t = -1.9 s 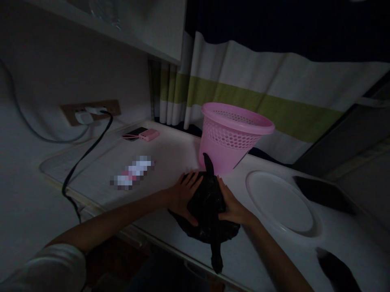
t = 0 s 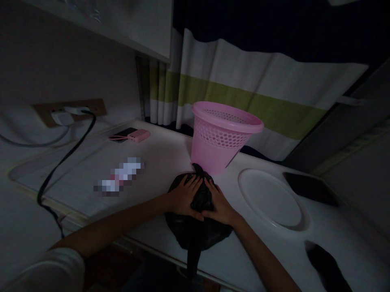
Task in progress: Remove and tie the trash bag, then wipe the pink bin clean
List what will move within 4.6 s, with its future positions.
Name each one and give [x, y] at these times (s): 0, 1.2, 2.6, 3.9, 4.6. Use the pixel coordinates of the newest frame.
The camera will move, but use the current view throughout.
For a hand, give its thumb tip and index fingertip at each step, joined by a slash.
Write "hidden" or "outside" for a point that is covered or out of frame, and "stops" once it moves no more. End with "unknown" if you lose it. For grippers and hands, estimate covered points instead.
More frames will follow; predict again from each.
black trash bag: [199, 215] [199, 218] [198, 215] [191, 213] [196, 210]
left hand: [204, 219]/[204, 181] [190, 233]/[205, 186] [194, 221]/[205, 186] [209, 177]/[209, 176] [204, 170]/[201, 169]
right hand: [199, 216]/[205, 180] [208, 235]/[202, 185] [199, 232]/[202, 185] [198, 233]/[183, 223] [199, 271]/[179, 256]

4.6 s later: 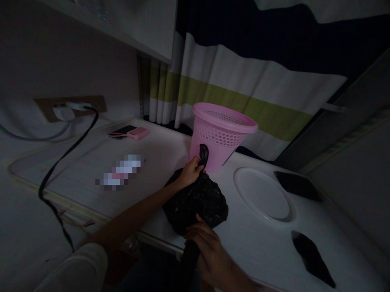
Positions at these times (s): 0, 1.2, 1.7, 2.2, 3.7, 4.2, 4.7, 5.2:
black trash bag: [196, 202] [194, 203] [199, 193] [199, 193] [195, 181] [196, 183] [199, 183] [201, 189]
left hand: [203, 166]/[201, 165] [217, 161]/[219, 164] [220, 154]/[223, 160] [219, 158]/[212, 163] [213, 140]/[210, 149] [211, 141]/[208, 145] [211, 154]/[207, 151] [210, 156]/[213, 154]
right hand: [200, 253]/[182, 240] [224, 186]/[220, 187] [225, 173]/[224, 174] [220, 165]/[223, 161] [207, 148]/[206, 151] [208, 147]/[203, 149] [220, 142]/[217, 150] [211, 146]/[209, 149]

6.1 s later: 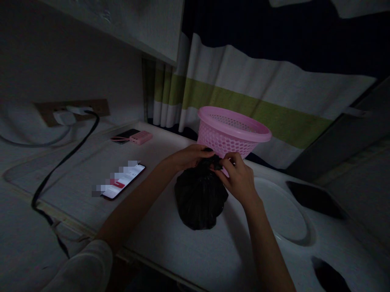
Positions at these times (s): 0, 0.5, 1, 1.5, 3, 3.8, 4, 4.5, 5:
black trash bag: [200, 195] [198, 201] [192, 201] [192, 204] [195, 205] [192, 206] [190, 207] [189, 206] [191, 210]
left hand: [216, 155]/[217, 156] [207, 157]/[208, 157] [199, 158]/[196, 160] [202, 161]/[200, 162] [195, 170]/[198, 167] [196, 168]/[197, 166] [195, 169]/[197, 168] [192, 167]/[196, 166] [190, 161]/[195, 159]
right hand: [215, 169]/[219, 165] [214, 171]/[213, 169] [210, 194]/[209, 200] [208, 211]/[215, 215] [214, 195]/[231, 209] [206, 189]/[208, 191] [206, 191]/[204, 192] [205, 202]/[199, 206] [219, 198]/[217, 202]

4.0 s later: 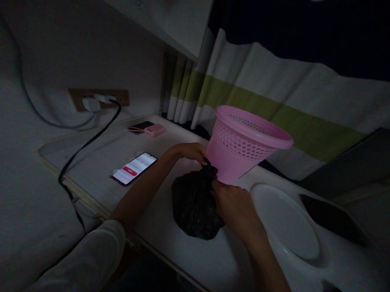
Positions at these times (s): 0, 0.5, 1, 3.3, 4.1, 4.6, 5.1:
black trash bag: [196, 204] [195, 203] [199, 207] [174, 132] stops
pink plastic bin: [245, 144] [245, 144] [245, 144] [245, 144] [245, 144] [245, 145] [253, 137]
dark wiping cloth: [331, 287] [331, 287] [331, 287] [331, 287] [321, 193] [313, 125] [262, 149]
left hand: [207, 168]/[209, 166] [203, 165]/[208, 165] [206, 158]/[210, 157] [222, 144]/[217, 127] [204, 177]/[205, 166] [238, 124]/[239, 115] [245, 135]/[247, 136]
right hand: [217, 191]/[214, 192] [216, 201]/[209, 205] [233, 200]/[229, 204] unknown

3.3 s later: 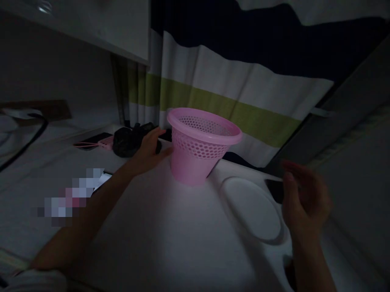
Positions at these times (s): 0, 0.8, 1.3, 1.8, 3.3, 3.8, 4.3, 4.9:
pink plastic bin: [200, 144] [200, 144] [198, 147] [202, 138] [200, 141] [206, 144] [222, 142] [218, 142]
dark wiping cloth: [291, 274] [259, 186] [235, 122] [195, 152] [193, 174] [203, 178] [207, 173] [206, 173]
left hand: [172, 150]/[167, 132] [167, 186]/[167, 174] [176, 129]/[177, 119] [174, 140]/[183, 140] [115, 121]/[133, 147] [126, 123]/[141, 145] [202, 166]/[197, 169] [172, 141]/[168, 150]

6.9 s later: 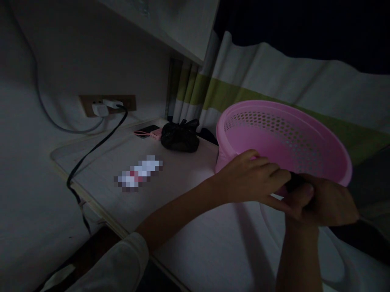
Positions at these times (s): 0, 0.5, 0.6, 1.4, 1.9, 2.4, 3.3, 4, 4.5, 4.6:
dark wiping cloth: [295, 182] [290, 180] [292, 180] [291, 179] [296, 182] [294, 181] [290, 181] [283, 182] [288, 184] [293, 186]
left hand: [303, 213]/[277, 181] [260, 184]/[255, 171] [251, 176]/[249, 164] [275, 192]/[274, 181] [247, 169]/[252, 160] [300, 217]/[279, 182] [250, 180]/[248, 169] [265, 200]/[259, 187] [245, 184]/[246, 179] [241, 181]/[242, 178]
right hand: [295, 183]/[289, 174] [300, 186]/[293, 172] [302, 186]/[294, 174] [298, 183]/[290, 174] [310, 186]/[298, 176] [297, 182]/[289, 175] [302, 185]/[293, 176] [292, 185]/[286, 178] [304, 188]/[293, 178] [310, 190]/[298, 180]

